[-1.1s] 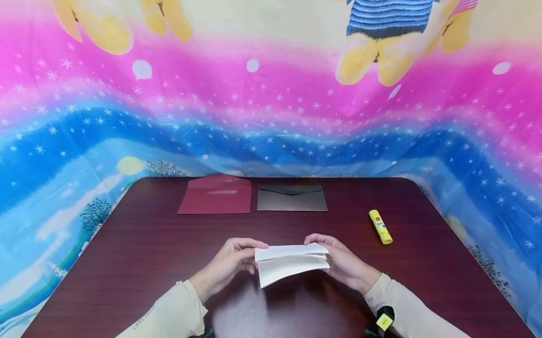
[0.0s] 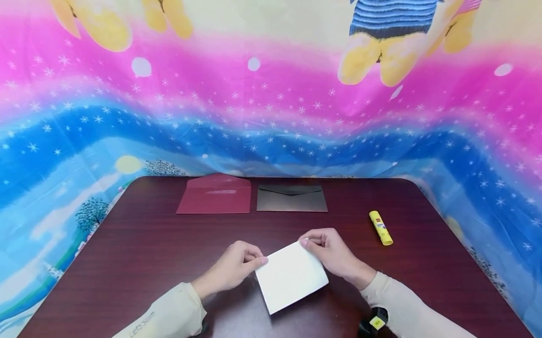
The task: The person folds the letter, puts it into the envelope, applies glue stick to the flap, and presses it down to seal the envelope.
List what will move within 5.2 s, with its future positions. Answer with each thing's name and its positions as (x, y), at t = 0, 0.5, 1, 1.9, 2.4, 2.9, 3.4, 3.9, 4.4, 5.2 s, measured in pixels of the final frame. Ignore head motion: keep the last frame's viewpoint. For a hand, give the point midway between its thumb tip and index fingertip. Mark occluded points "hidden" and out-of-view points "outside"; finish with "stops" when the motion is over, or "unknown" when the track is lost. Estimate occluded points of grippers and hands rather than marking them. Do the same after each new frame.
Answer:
white paper letter: (290, 276) (295, 264) (290, 240) (297, 236) stops
red envelope: (215, 196) (215, 196) (215, 196) (215, 196) (215, 196) (216, 196) (214, 201) (206, 203) (200, 202) (204, 209)
left hand: (270, 267) (266, 269) (271, 266) (225, 220) (195, 204) (185, 210) (181, 211) (172, 205) (167, 205) (179, 199)
right hand: (300, 246) (305, 236) (302, 235) (307, 237) (307, 236) unknown

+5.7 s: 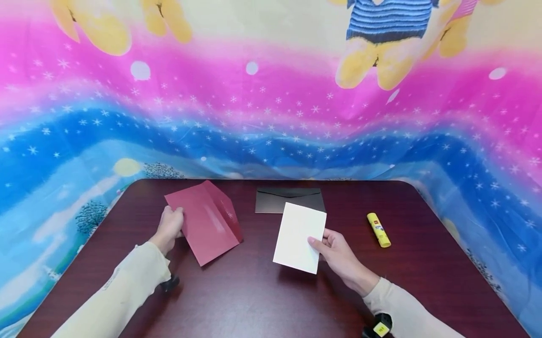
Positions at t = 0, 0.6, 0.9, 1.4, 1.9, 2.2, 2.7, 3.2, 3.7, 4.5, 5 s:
white paper letter: (300, 238) (299, 239) (294, 242) (286, 244) (290, 244) (292, 244) (290, 245) (288, 245) (288, 247) hidden hidden
red envelope: (206, 222) (226, 233) (243, 238) (253, 245) (254, 245) (252, 245) (255, 245) (260, 247) (267, 248) (275, 249) (277, 248)
left hand: (183, 211) (215, 216) (232, 221) (244, 230) (241, 231) (239, 229) (242, 227) (240, 228) (245, 229) (258, 230) (265, 240)
right hand: (309, 237) (309, 236) (303, 239) (296, 241) (299, 242) (301, 242) (296, 241) (289, 242) (281, 241) (278, 235) (279, 240)

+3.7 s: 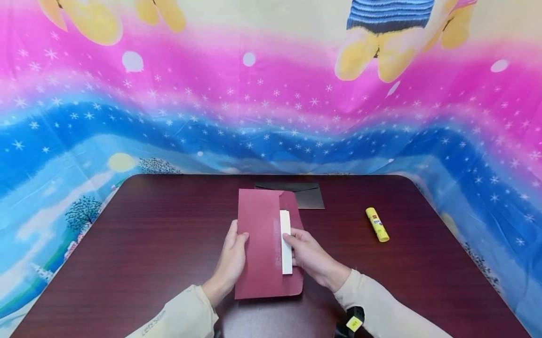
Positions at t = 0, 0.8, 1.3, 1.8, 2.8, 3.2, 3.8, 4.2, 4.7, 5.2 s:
red envelope: (265, 244) (274, 245) (276, 244) (273, 237) (266, 221) (273, 225) (277, 245) (278, 248) (279, 251) (280, 253)
left hand: (243, 225) (256, 227) (264, 236) (262, 233) (256, 230) (235, 219) (244, 246) (243, 253) (241, 255) (240, 259)
right hand: (279, 237) (276, 231) (277, 237) (288, 230) (291, 237) (302, 235) (313, 243) (315, 250) (317, 254) (320, 258)

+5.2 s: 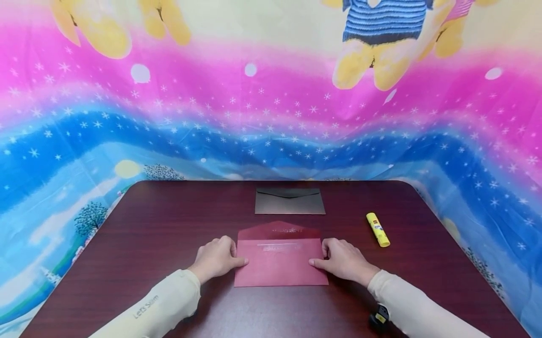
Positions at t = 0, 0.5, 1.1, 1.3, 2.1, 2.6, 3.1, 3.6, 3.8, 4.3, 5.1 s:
yellow glue stick: (378, 230) (378, 230) (378, 230) (378, 230) (377, 227) (373, 226) (356, 227) (328, 244) (319, 251) (312, 263) (304, 270)
yellow glue stick cap: (371, 217) (371, 217) (371, 217) (371, 217) (371, 216) (363, 218) (341, 219) (311, 235) (304, 244) hidden hidden
left hand: (242, 262) (243, 262) (246, 249) (253, 247) (283, 259) (290, 272) (291, 261) (300, 248) (305, 251) (303, 257) (297, 269)
right hand: (321, 262) (321, 263) (327, 254) (335, 245) (373, 226) (380, 232) (361, 231) (331, 247) (319, 255) (305, 268) (300, 279)

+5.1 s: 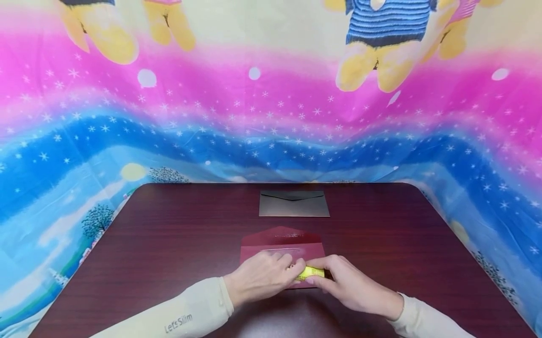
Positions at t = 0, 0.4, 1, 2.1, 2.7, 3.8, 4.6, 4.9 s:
yellow glue stick: (308, 272) (308, 268) (304, 251) (314, 243) (316, 240) (321, 240) (320, 234) (315, 234)
yellow glue stick cap: hidden hidden (281, 245) (218, 204) (214, 208) (213, 211) stops
left hand: (301, 271) (299, 266) (293, 246) (223, 201) (217, 206) (221, 208) (267, 216) (292, 228)
right hand: (304, 282) (306, 278) (309, 257) (318, 249) (319, 244) (324, 245) (324, 239) (319, 240)

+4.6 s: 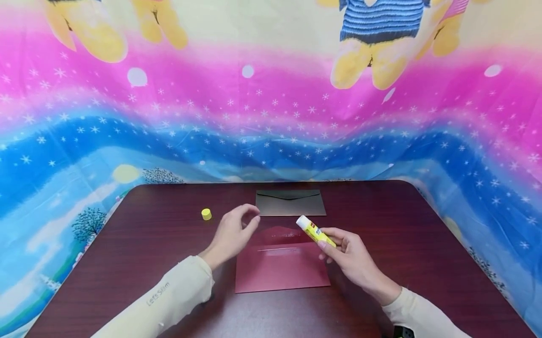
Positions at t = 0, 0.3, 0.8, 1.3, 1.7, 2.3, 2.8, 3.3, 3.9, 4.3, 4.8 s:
yellow glue stick: (316, 234) (311, 234) (301, 242) (302, 243) (304, 243) (303, 242) (304, 244) (312, 251) (321, 249) stops
left hand: (262, 216) (288, 228) (301, 238) (303, 240) (305, 241) (304, 240) (305, 241) (314, 248) (279, 246) (259, 262) (256, 274)
right hand: (320, 239) (315, 239) (309, 249) (317, 252) (319, 254) (319, 252) (320, 255) (320, 251) (327, 247) stops

